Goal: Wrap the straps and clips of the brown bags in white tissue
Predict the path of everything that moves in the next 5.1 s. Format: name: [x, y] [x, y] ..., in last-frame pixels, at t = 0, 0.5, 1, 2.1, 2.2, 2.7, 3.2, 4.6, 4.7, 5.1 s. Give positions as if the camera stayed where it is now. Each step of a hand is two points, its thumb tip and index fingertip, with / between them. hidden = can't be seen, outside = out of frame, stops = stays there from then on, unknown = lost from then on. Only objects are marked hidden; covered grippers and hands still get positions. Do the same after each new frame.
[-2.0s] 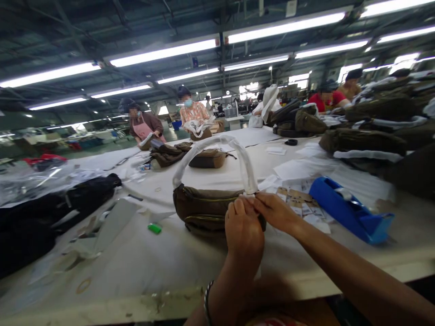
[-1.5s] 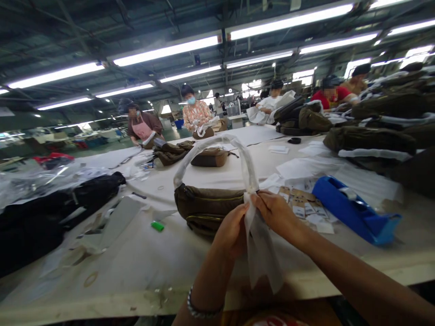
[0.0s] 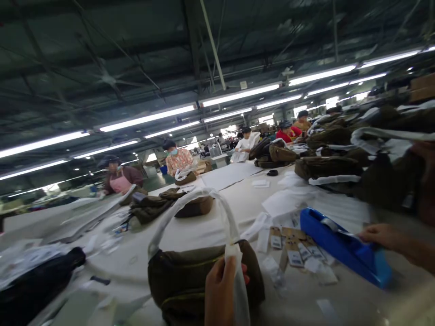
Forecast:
brown bag with tissue-wrapped strap: [194, 281] [203, 267] [200, 284] [188, 288] [189, 289] [186, 292] [191, 286] [194, 287] stops
long white tissue sheet: [237, 285] [240, 268] [246, 301] [232, 265] [233, 266] outside outside [243, 308] [244, 309] [244, 297]
left hand: [238, 253]/[243, 263] [243, 251]/[244, 262] [239, 254]/[244, 261] [234, 262]/[240, 269] [233, 262]/[240, 269] [226, 266]/[243, 271] [238, 269]/[252, 285] [232, 299]/[241, 298] [234, 300]/[242, 300] [234, 305]/[239, 312]

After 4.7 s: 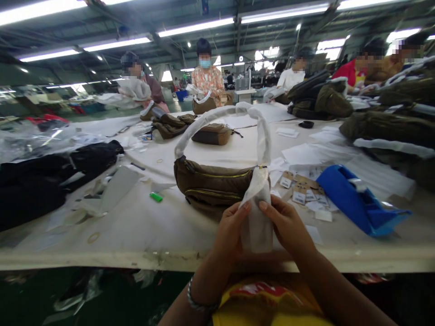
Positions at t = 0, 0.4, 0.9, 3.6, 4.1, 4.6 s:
long white tissue sheet: [258, 211] [257, 205] [251, 196] hidden hidden [245, 198]
left hand: [251, 203]/[257, 206] [247, 206]/[249, 211] [239, 213]/[238, 205] unknown
right hand: [261, 205]/[255, 202] [256, 205]/[255, 207] [246, 205]/[246, 204] unknown

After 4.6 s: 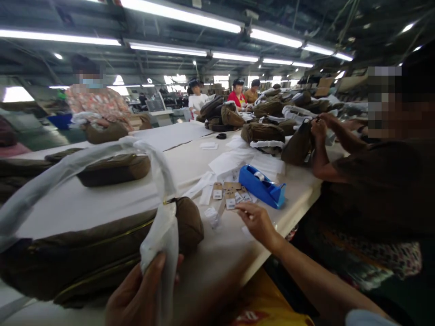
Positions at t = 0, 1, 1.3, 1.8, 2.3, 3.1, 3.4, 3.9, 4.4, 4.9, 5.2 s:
brown bag with tissue-wrapped strap: [102, 256] [105, 256] [110, 253] hidden hidden [93, 273] [94, 270] [94, 273] [97, 272] [90, 275] [86, 278]
long white tissue sheet: [162, 254] [170, 242] [170, 244] hidden hidden [164, 232] [167, 230] [171, 246] [168, 229] [165, 246] [164, 249]
left hand: [168, 257]/[170, 256] [171, 244]/[174, 243] [174, 246]/[178, 244] unknown
right hand: [242, 211]/[235, 207] [266, 181]/[266, 180] [274, 182]/[277, 186] [290, 186]/[291, 189] [283, 204]/[283, 206] [155, 244]/[167, 247] [160, 239]/[176, 234] [166, 242]/[176, 238] unknown

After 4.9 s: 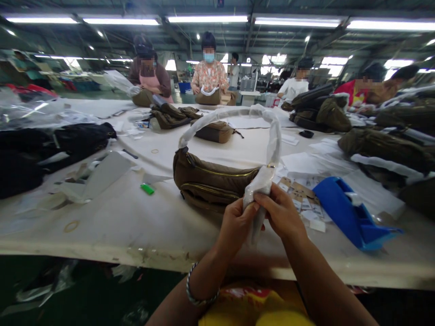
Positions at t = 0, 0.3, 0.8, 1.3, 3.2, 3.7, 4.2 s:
brown bag with tissue-wrapped strap: [214, 184] [214, 184] [215, 184] [216, 185] hidden hidden [227, 185]
left hand: [258, 202]/[260, 211] [258, 202]/[264, 211] [258, 210]/[266, 212] [265, 218]/[265, 210] unknown
right hand: [257, 194]/[256, 193] [261, 194]/[259, 193] [265, 195]/[261, 190] [263, 216]/[260, 214] [413, 232]/[407, 235] [371, 247]/[365, 252] [267, 223]/[265, 230]

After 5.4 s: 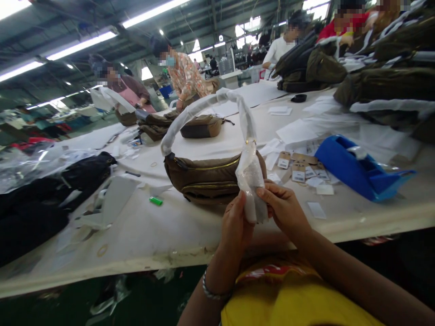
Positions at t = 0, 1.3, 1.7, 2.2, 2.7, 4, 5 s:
brown bag with tissue-wrapped strap: [211, 180] [218, 182] [225, 181] [223, 181] [217, 181] [212, 187] [226, 177]
long white tissue sheet: [251, 184] [249, 186] [249, 186] [262, 133] [267, 145] stops
small white tissue piece: hidden hidden hidden hidden hidden [326, 190] [226, 181]
left hand: [243, 193]/[256, 192] [176, 172]/[173, 166] [173, 178]/[161, 169] [180, 169]/[173, 170] [186, 176]/[175, 174] unknown
right hand: [259, 193]/[258, 199] [264, 188]/[263, 180] [280, 161]/[284, 146] [269, 150]/[264, 134] [286, 186]/[289, 183] [314, 203]/[319, 201] [230, 179]/[229, 178]

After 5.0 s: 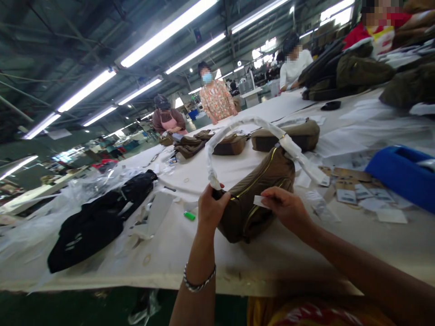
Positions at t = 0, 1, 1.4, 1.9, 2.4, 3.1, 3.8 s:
brown bag with tissue-wrapped strap: [257, 195] [256, 197] [257, 195] [260, 189] stops
small white tissue piece: [261, 201] [246, 192] [237, 197] [225, 197] [221, 196] [216, 201] [213, 203]
left hand: [229, 193]/[224, 189] [228, 195]/[222, 192] [229, 199]/[225, 193] [226, 211]/[227, 208] unknown
right hand: [266, 200]/[264, 198] [248, 189]/[246, 192] [238, 192]/[236, 196] [227, 192]/[225, 193] [221, 193]/[223, 197] [218, 201]/[220, 202] [215, 203]/[218, 206]

